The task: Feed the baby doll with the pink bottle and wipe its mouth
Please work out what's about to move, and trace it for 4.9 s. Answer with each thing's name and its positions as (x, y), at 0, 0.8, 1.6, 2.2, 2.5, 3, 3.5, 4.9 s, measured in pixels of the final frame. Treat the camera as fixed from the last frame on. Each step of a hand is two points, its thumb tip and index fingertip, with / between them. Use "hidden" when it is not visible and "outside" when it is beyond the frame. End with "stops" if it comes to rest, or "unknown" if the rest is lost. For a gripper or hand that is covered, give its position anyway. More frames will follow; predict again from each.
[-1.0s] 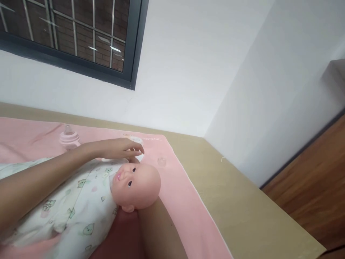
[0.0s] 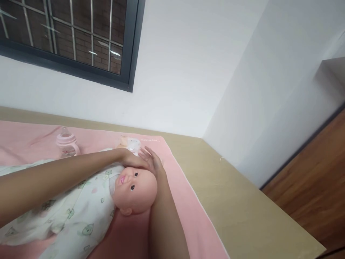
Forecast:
white folded tissue: hidden (135, 156) (131, 152) (119, 159) (117, 171) (118, 178) (118, 176) (122, 177)
left hand: (151, 171)/(147, 179) (133, 161)/(132, 160) (132, 158)/(135, 150) (120, 161)/(125, 148) (118, 173)/(123, 163) (117, 184)/(119, 183) (115, 179)/(119, 182) (115, 175)/(127, 179)
right hand: (148, 148)/(145, 147) (150, 150)/(148, 148) (145, 151)/(138, 152) (149, 149)/(145, 146) (147, 150)/(144, 147) (145, 152)/(142, 150) stops

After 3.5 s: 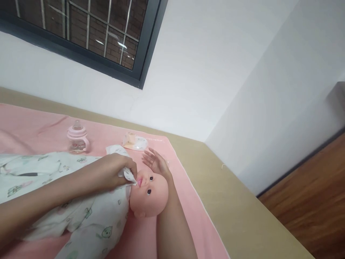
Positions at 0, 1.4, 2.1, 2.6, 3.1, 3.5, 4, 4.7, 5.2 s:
white folded tissue: (129, 176) (133, 177) (135, 177) (129, 182) (128, 178) (130, 172) (134, 173) (135, 178) (129, 157)
left hand: (130, 180)/(133, 183) (131, 176)/(142, 182) (129, 176)/(142, 180) (134, 182)/(134, 188) (132, 182)/(131, 185) (135, 175)/(136, 177) (134, 173)/(140, 177) (132, 176)/(141, 182) (136, 155)/(137, 148)
right hand: (154, 153)/(150, 150) (153, 153)/(149, 149) (153, 153)/(149, 150) (153, 152)/(149, 150) (152, 152)/(149, 149) (153, 152)/(149, 150) (153, 153)/(149, 150) (152, 152)/(149, 150) (155, 161)/(147, 156)

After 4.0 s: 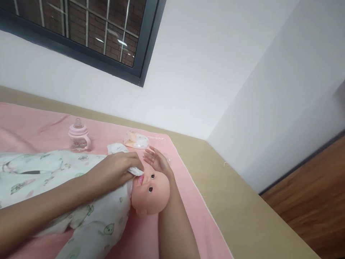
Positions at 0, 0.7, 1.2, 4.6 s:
white folded tissue: (135, 171) (137, 176) (130, 155) (142, 159)
left hand: (135, 171)/(141, 175) (133, 174)/(142, 180) (137, 153)/(138, 146) (87, 138)/(82, 138)
right hand: (154, 151)/(150, 148) (154, 150)/(150, 148) (156, 159)/(148, 154) (163, 162)/(165, 154)

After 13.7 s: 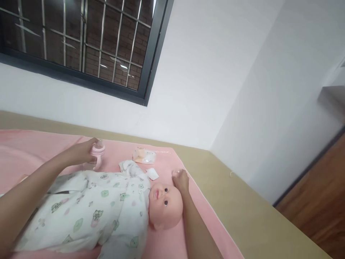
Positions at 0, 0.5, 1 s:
left hand: (93, 158)/(97, 147) (89, 159)/(92, 150) (96, 138)/(72, 126)

